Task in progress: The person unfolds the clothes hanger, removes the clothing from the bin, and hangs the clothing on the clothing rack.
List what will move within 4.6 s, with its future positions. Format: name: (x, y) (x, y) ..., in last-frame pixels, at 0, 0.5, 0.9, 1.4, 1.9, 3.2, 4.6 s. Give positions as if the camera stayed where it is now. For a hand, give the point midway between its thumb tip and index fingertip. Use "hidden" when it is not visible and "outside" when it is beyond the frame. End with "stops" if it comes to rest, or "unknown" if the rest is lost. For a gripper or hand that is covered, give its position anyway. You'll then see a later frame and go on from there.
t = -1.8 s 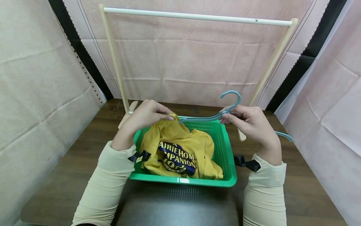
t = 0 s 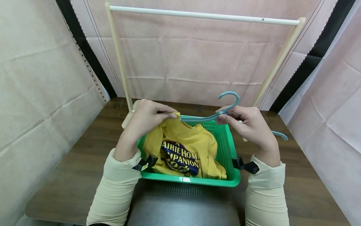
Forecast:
light blue folding clothes hanger: (222, 114) (218, 115) (224, 112) (213, 116) (223, 112) (201, 116) (196, 114)
left hand: (176, 115) (181, 116) (183, 115) (190, 115) (186, 119) (194, 120) (191, 118)
right hand: (219, 118) (215, 120) (221, 117) (211, 120) (219, 116) (201, 121) (200, 124)

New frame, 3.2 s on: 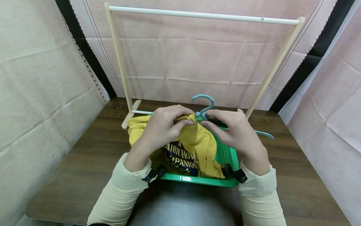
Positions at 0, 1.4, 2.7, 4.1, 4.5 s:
yellow printed T-shirt: (180, 150) (179, 150) (176, 145) (174, 141) (174, 141)
light blue folding clothes hanger: (200, 116) (195, 114) (180, 99) (158, 89) (154, 89)
left hand: (193, 120) (190, 118) (178, 105) (158, 94) (153, 93)
right hand: (201, 121) (199, 124) (195, 128) (213, 133) (225, 127)

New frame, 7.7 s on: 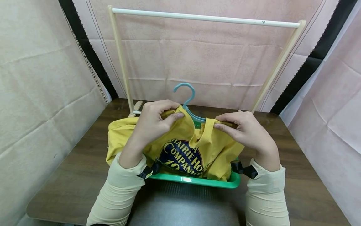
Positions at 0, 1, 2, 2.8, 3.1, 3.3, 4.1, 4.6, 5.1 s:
yellow printed T-shirt: (182, 147) (183, 147) (189, 149) stops
light blue folding clothes hanger: (185, 107) (186, 107) (201, 112) (196, 113) (193, 116) (191, 114) (198, 110) (200, 114) (195, 112)
left hand: (182, 113) (183, 114) (192, 121) (196, 114) (198, 123) (195, 122) (175, 121) (189, 124) (185, 122)
right hand: (214, 126) (217, 128) (208, 121) (198, 121) (197, 124) (202, 127) (222, 125) (208, 125) (213, 126)

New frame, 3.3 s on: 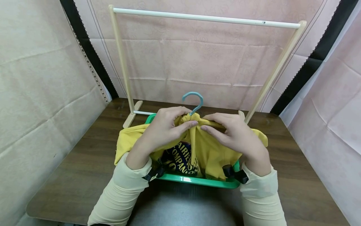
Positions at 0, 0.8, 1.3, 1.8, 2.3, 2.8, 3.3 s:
yellow printed T-shirt: (189, 149) (191, 146) (191, 149) (189, 147) (188, 146) (188, 147) (190, 140)
light blue folding clothes hanger: (192, 114) (198, 110) (200, 114) (196, 112) (193, 109) (195, 111) (200, 97)
left hand: (196, 122) (176, 121) (190, 123) (185, 122) (182, 120) (184, 121) (170, 102)
right hand: (202, 127) (223, 125) (208, 125) (213, 127) (225, 127) (218, 126) (223, 114)

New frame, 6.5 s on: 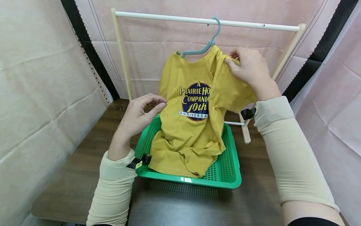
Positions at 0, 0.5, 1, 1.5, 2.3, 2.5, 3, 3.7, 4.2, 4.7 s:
left hand: (164, 105) (167, 84) (168, 112) (166, 121) (163, 113) (158, 101) (163, 94) (166, 124) (165, 121) (162, 115)
right hand: (227, 58) (209, 72) (203, 121) (216, 124) (222, 120) (225, 114) (222, 109) (201, 124) (201, 124) (203, 121)

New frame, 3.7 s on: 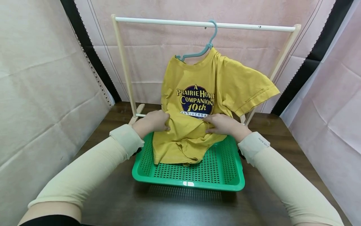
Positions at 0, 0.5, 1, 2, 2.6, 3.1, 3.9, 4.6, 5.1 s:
yellow printed T-shirt: (197, 108) (198, 108) (199, 109) (198, 99) (199, 103) stops
left hand: (167, 127) (166, 124) (163, 119) (160, 97) (161, 108) (166, 126) (163, 125) (160, 119) (161, 118)
right hand: (203, 126) (203, 126) (204, 123) (211, 103) (207, 110) (198, 128) (201, 129) (202, 125) (204, 122)

